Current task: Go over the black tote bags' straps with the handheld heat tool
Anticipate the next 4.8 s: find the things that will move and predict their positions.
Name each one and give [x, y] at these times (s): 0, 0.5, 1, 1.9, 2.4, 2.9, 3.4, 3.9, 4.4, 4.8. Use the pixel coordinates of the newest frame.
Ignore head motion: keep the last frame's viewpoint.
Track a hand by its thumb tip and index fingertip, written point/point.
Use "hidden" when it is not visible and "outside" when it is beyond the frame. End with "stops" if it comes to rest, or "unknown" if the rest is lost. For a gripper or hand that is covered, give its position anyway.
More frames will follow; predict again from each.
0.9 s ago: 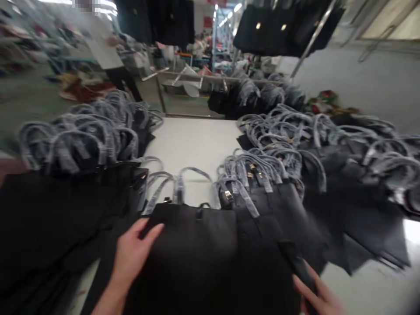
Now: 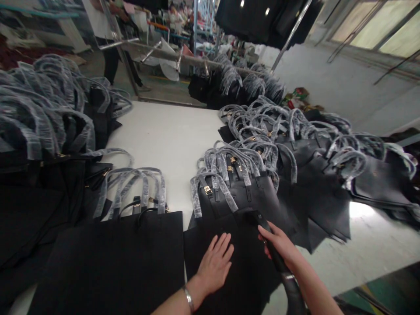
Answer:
black handheld heat tool with hose: [266, 233] [266, 231] [247, 249] [207, 243] [200, 252] [204, 226] [217, 253] [203, 265] [214, 248] [216, 248]
left hand: [231, 263]/[235, 247] [233, 265]/[235, 247] [233, 265]/[236, 248] [231, 271]/[238, 265] unknown
right hand: [256, 224]/[256, 223] [254, 219]/[255, 222] [242, 252]/[242, 237] [202, 248]/[207, 228] [193, 257]/[199, 238] [195, 234]/[204, 216] [211, 265]/[219, 243] [197, 276]/[200, 249] [206, 260]/[212, 234] [211, 261]/[216, 235]

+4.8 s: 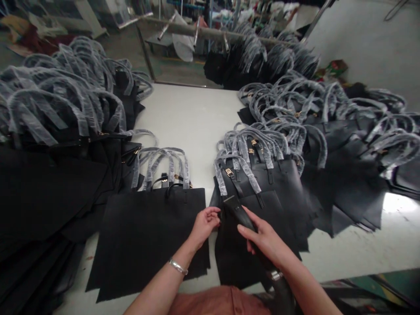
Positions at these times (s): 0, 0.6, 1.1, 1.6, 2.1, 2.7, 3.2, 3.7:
black handheld heat tool with hose: [241, 218] [301, 250] [325, 258] [282, 240] [288, 217] [276, 208] [257, 209] [257, 206]
black tote panel with wrapped handle: [253, 238] [242, 234] [249, 233] [244, 230] stops
left hand: [223, 219]/[220, 211] [228, 201]/[234, 196] [294, 196]/[287, 202] [244, 240]/[251, 234] [247, 241]/[253, 234] stops
right hand: [239, 227]/[239, 208] [297, 252]/[297, 238] [321, 260]/[323, 250] [280, 239]/[279, 228] [280, 218]/[282, 208] [268, 207]/[270, 198] [252, 212]/[254, 200] [251, 207]/[254, 195]

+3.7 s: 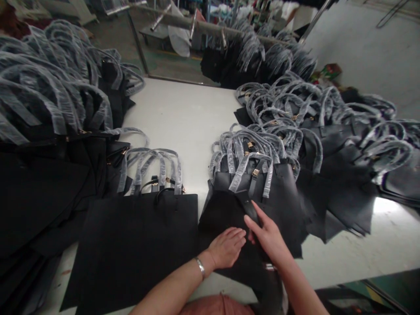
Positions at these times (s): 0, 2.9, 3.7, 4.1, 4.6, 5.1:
black handheld heat tool with hose: [252, 215] [310, 286] outside outside outside outside
left hand: [242, 251]/[247, 241] [162, 215]/[156, 207] [283, 277]/[280, 277] [285, 279]/[280, 277] [282, 283]/[277, 280] [284, 244]/[290, 241]
right hand: [246, 217]/[250, 203] [305, 285]/[307, 268] outside outside outside outside/[299, 304]

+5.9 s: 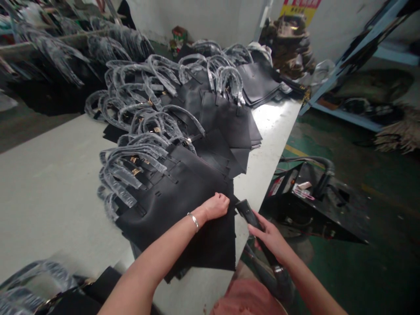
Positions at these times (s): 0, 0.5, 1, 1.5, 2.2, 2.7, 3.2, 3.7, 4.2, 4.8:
black handheld heat tool with hose: [253, 220] [250, 215] [238, 210] [241, 204] [258, 208] [244, 214] [249, 194] [242, 191] [225, 176] [203, 179]
black tote panel with wrapped handle: [178, 204] [182, 206] [182, 204] [182, 204] [180, 204] [180, 204] [180, 204] [180, 217] [184, 223] [180, 238]
left hand: [226, 206]/[223, 207] [219, 191]/[222, 192] [216, 184]/[219, 182] [216, 185]/[219, 183] [226, 208]/[223, 209] [213, 177]/[215, 167] [214, 178]/[216, 170] [218, 187]/[219, 177] [227, 204]/[225, 192] [218, 213]/[212, 197]
right hand: [248, 225]/[250, 211] [245, 218]/[247, 204] [235, 214]/[233, 203] [236, 208]/[236, 196] [253, 208]/[256, 200] [241, 218]/[238, 207] [241, 198]/[242, 188] [235, 188]/[233, 186] [218, 172]/[217, 169] [199, 181]/[199, 174]

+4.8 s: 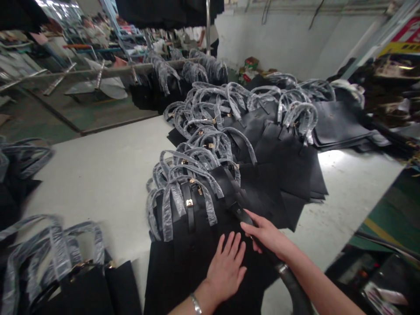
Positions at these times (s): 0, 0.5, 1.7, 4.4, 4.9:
black handheld heat tool with hose: [245, 220] [234, 215] [254, 245] [235, 257] hidden
black tote panel with wrapped handle: [200, 271] [200, 271] [200, 271] [196, 296] [199, 267]
left hand: [248, 270]/[246, 244] [248, 270]/[246, 244] [242, 271]/[246, 262] [199, 219]/[201, 213] [195, 209]/[195, 209]
right hand: [240, 222]/[239, 209] [229, 213]/[229, 203] [247, 241]/[245, 227] [222, 279]/[243, 245] unknown

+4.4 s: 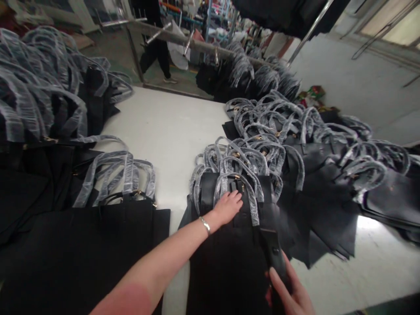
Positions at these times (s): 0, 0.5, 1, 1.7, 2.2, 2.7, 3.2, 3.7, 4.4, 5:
black handheld heat tool with hose: [276, 258] hidden hidden [254, 267] [267, 286] [262, 285] [256, 280] [226, 287] [234, 289] outside
black tote panel with wrapped handle: [230, 267] [233, 247] [237, 266] [232, 301] [237, 300] [234, 297] [234, 299] [238, 313] outside outside
left hand: [239, 209]/[242, 205] [238, 200]/[237, 200] [228, 206]/[228, 209] [229, 250]/[225, 247] [236, 261]/[236, 261] [238, 263]/[237, 258] [203, 244]/[200, 232] [209, 254]/[213, 249] [221, 266]/[218, 253] [285, 279]/[274, 234]

